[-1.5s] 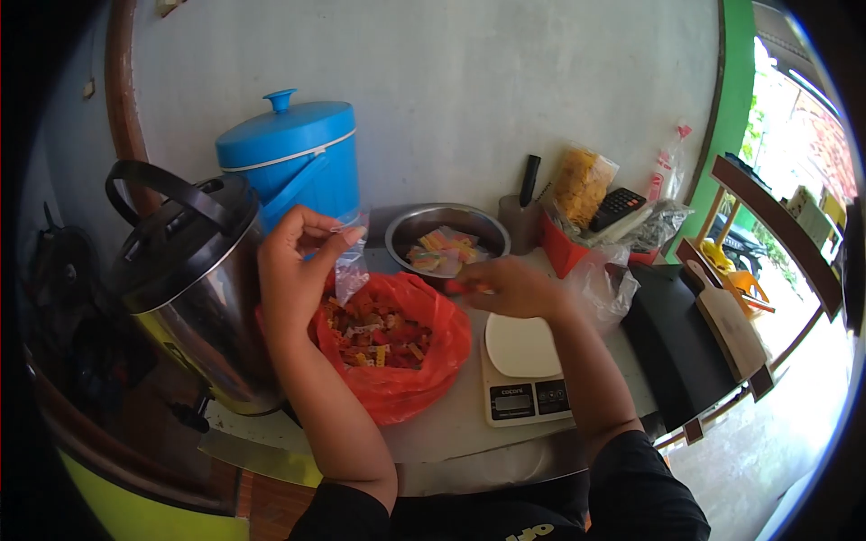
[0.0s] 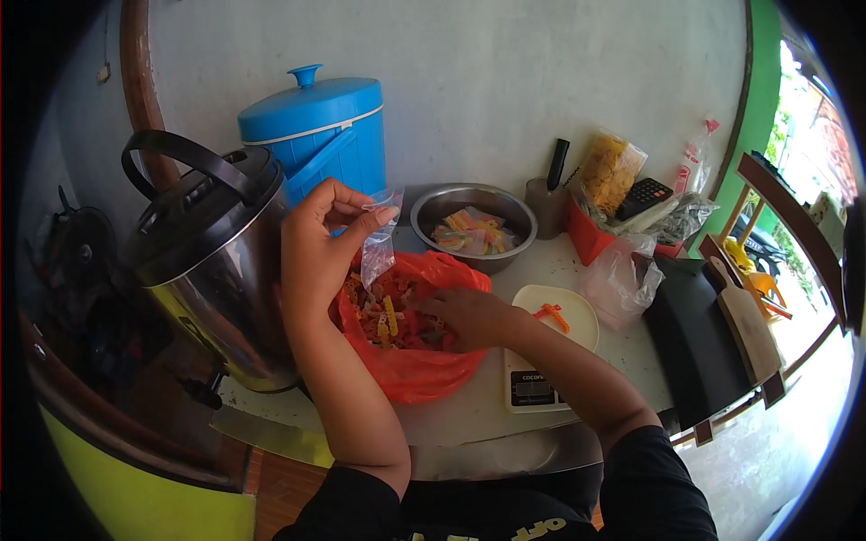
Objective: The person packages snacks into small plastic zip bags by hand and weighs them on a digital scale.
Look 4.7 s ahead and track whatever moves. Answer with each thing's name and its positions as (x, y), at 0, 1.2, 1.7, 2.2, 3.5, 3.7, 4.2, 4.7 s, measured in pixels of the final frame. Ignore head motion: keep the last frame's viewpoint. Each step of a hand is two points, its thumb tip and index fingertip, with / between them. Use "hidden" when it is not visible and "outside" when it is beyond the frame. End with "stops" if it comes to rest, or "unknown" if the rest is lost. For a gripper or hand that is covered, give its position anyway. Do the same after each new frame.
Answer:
small clear zip bag: (379, 241) (392, 238) (473, 234) (529, 275) (534, 279) (537, 276) (538, 274) (519, 272)
yellow snack stick: (390, 315) (420, 317) (587, 239) (599, 250) (586, 252) (581, 248) (578, 265) (573, 252)
white snack stick: hidden (403, 329) (551, 237) (573, 247) (544, 283) (545, 288) (536, 289) (518, 289)
left hand: (391, 209)/(365, 212) (402, 213)/(376, 212) (481, 214)/(458, 209) (540, 261)/(525, 243) (546, 264)/(531, 250) (547, 262)/(535, 248) (548, 270)/(536, 254) (529, 254)/(520, 246)
right hand: (442, 348)/(414, 307) (435, 333)/(441, 320) (569, 257)/(567, 251) (600, 256)/(603, 250) (604, 249)/(587, 214) (603, 252)/(585, 222) (599, 260)/(594, 248) (598, 246)/(593, 235)

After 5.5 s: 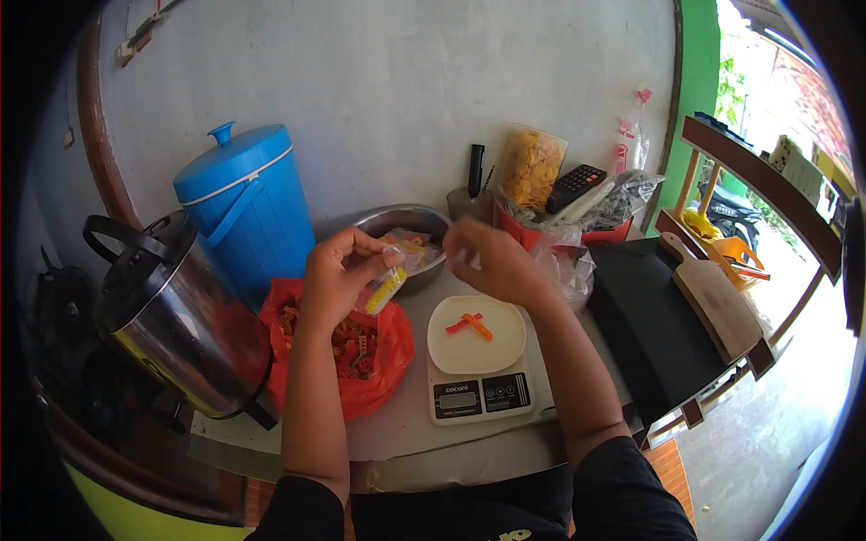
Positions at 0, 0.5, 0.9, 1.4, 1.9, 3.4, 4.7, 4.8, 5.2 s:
small clear zip bag: (387, 280) (387, 281) (400, 279) (404, 277) (393, 277) (399, 272) stops
red snack stick: (459, 326) (459, 326) (459, 326) (459, 326) (459, 326) (437, 233) (418, 249) (421, 248) (413, 256)
orange snack stick: (479, 327) (488, 316) (450, 230) (424, 254) (385, 282) (387, 284) stops
yellow snack stick: (383, 292) (383, 293) (396, 292) (400, 298) (387, 290) (397, 286) stops
white snack stick: (391, 293) (390, 296) (402, 295) (406, 300) (393, 294) (406, 287) (412, 284) (413, 290) (410, 291)
left hand: (392, 255)/(381, 253) (396, 256)/(385, 254) (408, 261)/(393, 251) (411, 259)/(396, 246) (402, 251)/(388, 243) (407, 253)/(389, 246) (407, 245)/(406, 241) stops
right hand: (452, 278)/(449, 254) (478, 319)/(466, 298) (468, 220)/(469, 202) (433, 249)/(440, 232) (428, 258)/(422, 252) (451, 232)/(457, 218) (443, 248)/(440, 237) stops

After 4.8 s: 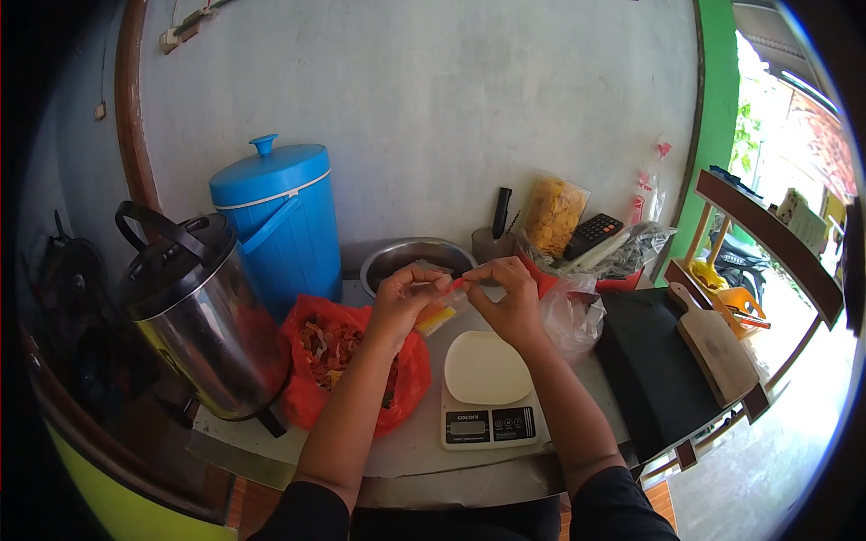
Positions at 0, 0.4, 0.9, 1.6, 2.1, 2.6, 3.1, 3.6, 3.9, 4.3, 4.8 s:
small clear zip bag: (437, 310) (435, 308) (440, 302) (453, 303) (459, 310) (455, 325) (431, 282) hidden hidden hidden hidden
small clear zip bag: hidden hidden hidden hidden hidden hidden hidden hidden hidden (591, 265) (477, 269)
red snack stick: (455, 285) (447, 292) (429, 310) (446, 312) (451, 317) (447, 332) hidden hidden hidden hidden hidden
orange snack stick: (429, 314) (426, 315) (438, 314) (452, 315) (457, 318) (453, 334) hidden hidden hidden hidden hidden
yellow snack stick: (434, 319) (432, 319) (444, 316) (460, 314) (465, 317) (461, 334) hidden hidden hidden hidden hidden
white snack stick: (441, 322) (439, 323) (451, 319) (466, 316) (471, 319) (466, 337) hidden hidden hidden hidden hidden
left hand: (442, 281)/(442, 279) (440, 282)/(440, 275) (435, 272)/(434, 270) (450, 286)/(443, 286) (450, 290)/(441, 298) (450, 305)/(448, 303) (412, 261)/(396, 238) (418, 264)/(404, 240) (415, 262)/(401, 239) (428, 269)/(415, 244) (458, 294)/(454, 282)
right hand: (472, 288)/(471, 277) (471, 290)/(470, 280) (454, 291)/(452, 275) (462, 292)/(470, 283) (461, 294)/(466, 287) (470, 315)/(473, 312) (521, 275)/(515, 265) (563, 337)/(564, 320) (576, 314)/(575, 300) (607, 262)/(613, 250) (501, 257)/(506, 252)

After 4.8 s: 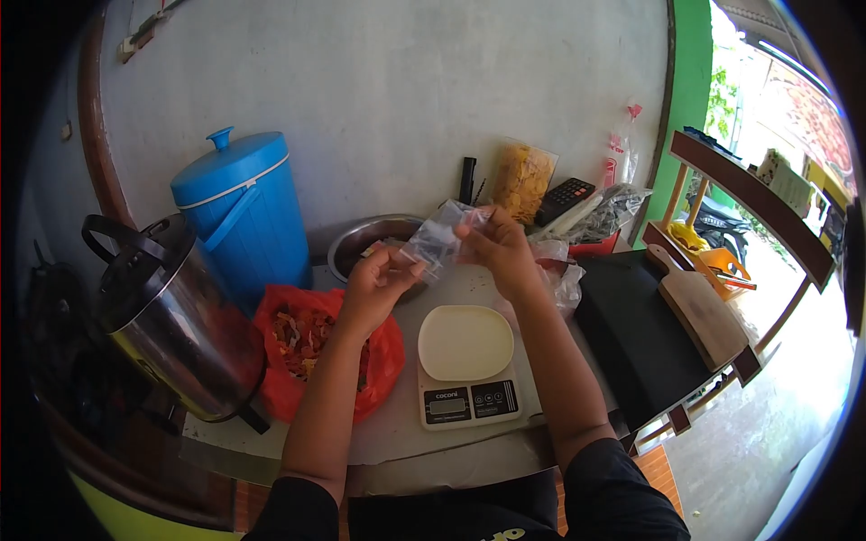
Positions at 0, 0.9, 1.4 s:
small clear zip bag: (438, 241) (311, 260) (278, 268)
left hand: (421, 268)/(417, 256) (295, 247)/(288, 254) (268, 256)/(271, 240)
right hand: (462, 226)/(468, 221) (348, 346)/(336, 335) (361, 391)/(324, 375)

